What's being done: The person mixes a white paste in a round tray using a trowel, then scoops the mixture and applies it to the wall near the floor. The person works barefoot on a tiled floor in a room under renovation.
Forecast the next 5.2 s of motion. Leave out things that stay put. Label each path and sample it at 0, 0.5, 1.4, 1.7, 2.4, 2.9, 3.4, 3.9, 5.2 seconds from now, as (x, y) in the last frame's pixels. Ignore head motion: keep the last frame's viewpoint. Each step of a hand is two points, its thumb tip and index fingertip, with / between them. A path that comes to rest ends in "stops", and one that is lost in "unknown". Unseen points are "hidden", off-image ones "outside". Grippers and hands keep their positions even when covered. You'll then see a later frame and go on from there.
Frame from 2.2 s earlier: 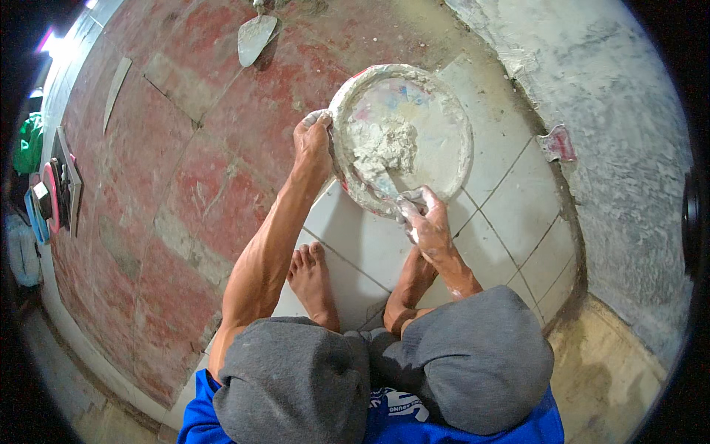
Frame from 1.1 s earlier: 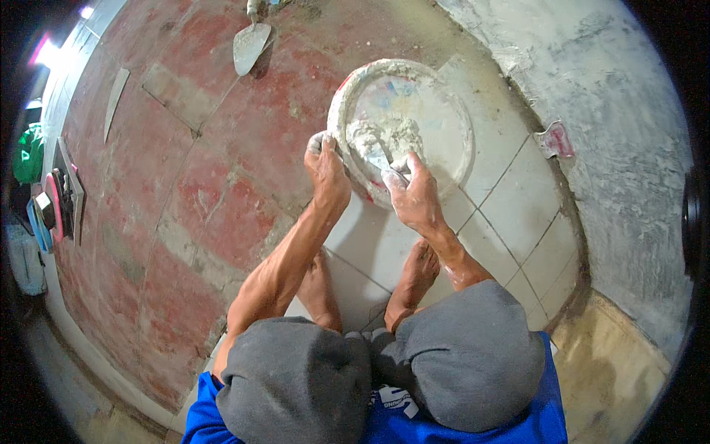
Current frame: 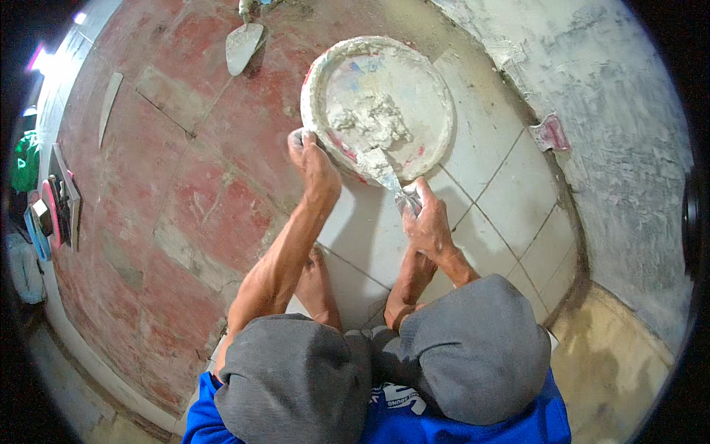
round paste-covered tray: (378, 111) (389, 121) (396, 120) (391, 122) (390, 126) (384, 127) (388, 127) stops
small putty knife: (396, 189) (390, 154) (400, 145) (411, 178) (400, 163) (416, 170) (411, 140) (405, 166) (390, 130)
left hand: (311, 135)/(316, 135) (321, 141)/(327, 139) (324, 129)/(330, 128) (319, 137)/(326, 137) (318, 133)/(324, 133) (312, 136)/(317, 136) (315, 136)/(320, 137) stops
right hand: (399, 204)/(405, 195) (399, 158)/(395, 160) (408, 158)/(411, 169) (416, 190)/(418, 179) (414, 176)/(416, 167) (425, 181)/(428, 172) (419, 161)/(421, 153) (413, 175)/(413, 162) (409, 154)/(408, 144)

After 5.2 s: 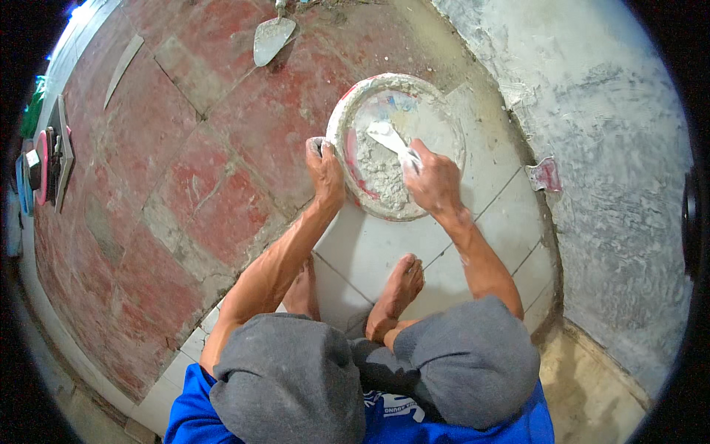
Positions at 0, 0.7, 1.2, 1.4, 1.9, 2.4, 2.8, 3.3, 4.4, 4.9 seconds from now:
small putty knife: (399, 147) (408, 139) (393, 161) (404, 150) (399, 121) (418, 115) (404, 119) (404, 156) (410, 128) (407, 136)
right hand: (414, 172)/(414, 162) (413, 163)/(416, 154) (399, 167)/(402, 157) (413, 164)/(417, 154) (404, 145)/(406, 133) (424, 137)/(427, 126) (409, 146)/(411, 133) (410, 167)/(413, 155) (412, 144)/(417, 132) (412, 153)/(415, 137)

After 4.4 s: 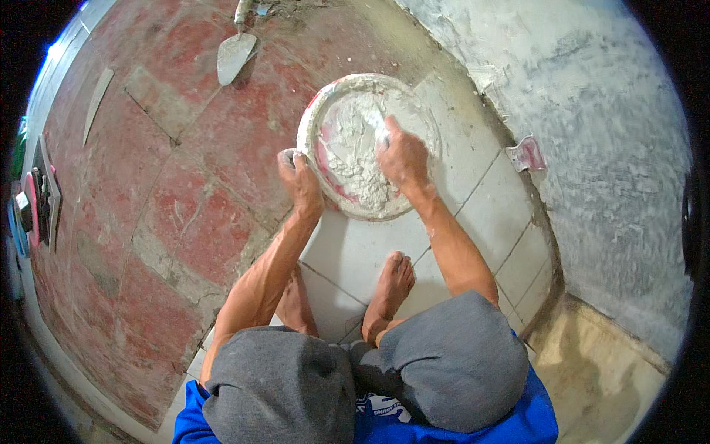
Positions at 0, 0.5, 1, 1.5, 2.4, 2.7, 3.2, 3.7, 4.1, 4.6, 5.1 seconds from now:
round paste-covered tray: (369, 147) (367, 146) (367, 145) (366, 146) (358, 138) (357, 137) (360, 143) stops
small putty knife: (379, 129) (378, 138) (445, 193) (366, 156) (408, 157) (395, 145) (371, 140) (358, 137) (375, 155) (378, 154) (403, 159)
left hand: (297, 153)/(302, 154) (297, 152)/(302, 153) (295, 147)/(299, 149) (295, 151)/(299, 152) (288, 150)/(290, 140) stops
right hand: (384, 145)/(388, 132) (386, 154)/(387, 137) (452, 199)/(453, 189) (378, 167)/(379, 156) (416, 168)/(420, 163) (403, 154)/(406, 147) (382, 148)/(385, 141) (382, 156)/(375, 147) (384, 163)/(384, 149) (386, 169)/(388, 158) (414, 173)/(420, 168)

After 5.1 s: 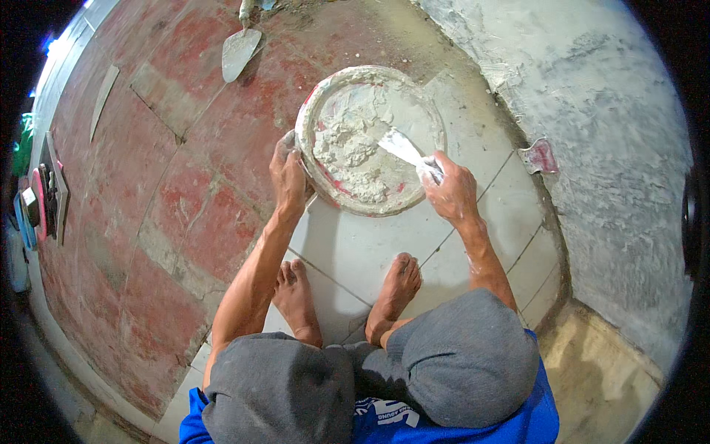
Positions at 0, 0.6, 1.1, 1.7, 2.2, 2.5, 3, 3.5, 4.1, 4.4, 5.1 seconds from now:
small putty knife: (414, 158) (429, 160) (410, 164) (405, 128) (422, 146) (381, 109) (387, 142) (367, 106) (416, 127) (349, 116) (422, 157)
left hand: (296, 152)/(297, 134) (302, 163)/(288, 141) (328, 194)/(303, 171) (336, 189)/(306, 169) (332, 194)/(302, 173) (334, 197)/(302, 173) (334, 194)/(305, 169) (336, 196)/(304, 173) (336, 195)/(305, 172) (336, 194)/(304, 171) (331, 194)/(303, 172)
right hand: (424, 173)/(430, 167) (435, 179)/(440, 175) (411, 179)/(416, 170) (410, 152)/(411, 135) (425, 164)/(425, 146) (386, 120)/(388, 112) (409, 162)/(402, 147) (380, 113)/(378, 101) (429, 139)/(423, 123) (367, 118)/(360, 106) (432, 174)/(433, 155)

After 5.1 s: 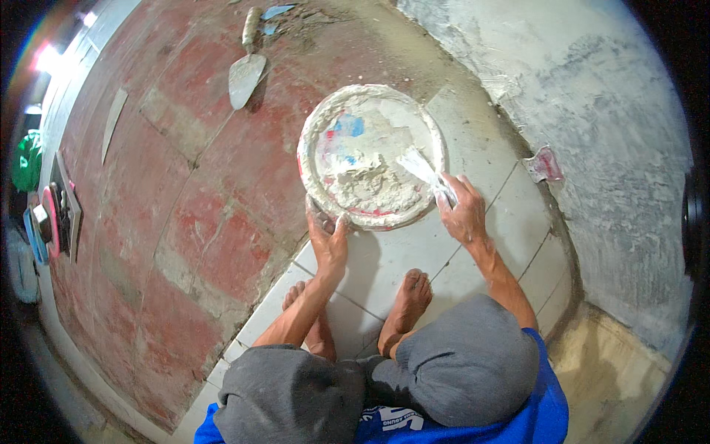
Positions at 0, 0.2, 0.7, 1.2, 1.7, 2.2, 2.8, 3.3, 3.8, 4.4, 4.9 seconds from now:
round paste-covered tray: (373, 157) (372, 157) (376, 154) (369, 150) (369, 151) (369, 154) (368, 153) (370, 153) (369, 154) (362, 153) (350, 150)
small putty knife: (429, 178) (438, 190) (439, 168) (431, 130) (402, 165) (416, 139) (404, 125) (404, 144) (414, 135) (445, 154) (426, 143)
left hand: (343, 216)/(315, 196) (345, 217)/(315, 197) (344, 218)/(316, 197) (344, 215)/(316, 194) (343, 214)/(315, 194) (346, 217)/(316, 199) (344, 217)/(315, 198) (348, 214)/(317, 195) (342, 213)/(314, 194) (324, 197)/(300, 174) (294, 187)/(276, 156)
right hand: (440, 193)/(440, 175) (443, 202)/(446, 190) (437, 186)/(442, 176) (438, 143)/(441, 133) (427, 182)/(416, 169) (424, 156)/(427, 143) (411, 144)/(415, 132) (410, 159)/(414, 145) (420, 154)/(423, 133) (464, 166)/(458, 152) (442, 142)/(431, 135)

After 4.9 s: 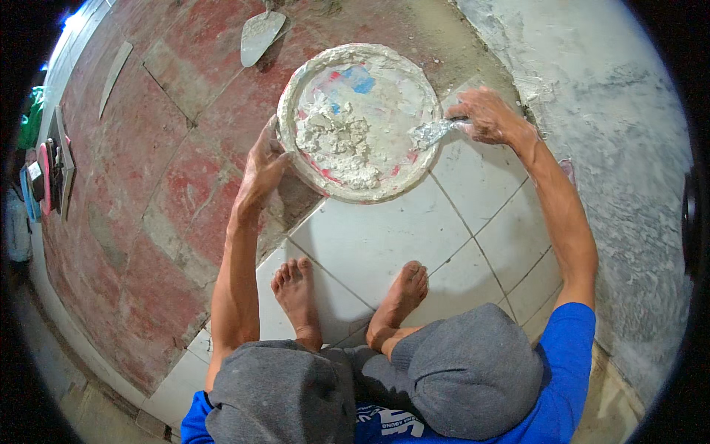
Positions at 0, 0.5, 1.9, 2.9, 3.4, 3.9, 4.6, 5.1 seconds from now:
round paste-covered tray: (359, 122) (361, 127) (370, 129) stops
small putty knife: (443, 128) (391, 185) (391, 157) (395, 154) (397, 143) (387, 161) (381, 152) (354, 134)
left hand: (292, 154)/(278, 119) (300, 160)/(282, 125) (312, 168)/(300, 134) stops
right hand: (460, 129)/(448, 119) (402, 194)/(399, 180) (392, 160)/(395, 158) (411, 167)/(402, 153) (408, 157)/(404, 144) (395, 168)/(392, 157) (396, 150)/(395, 149) (382, 151)/(378, 145)

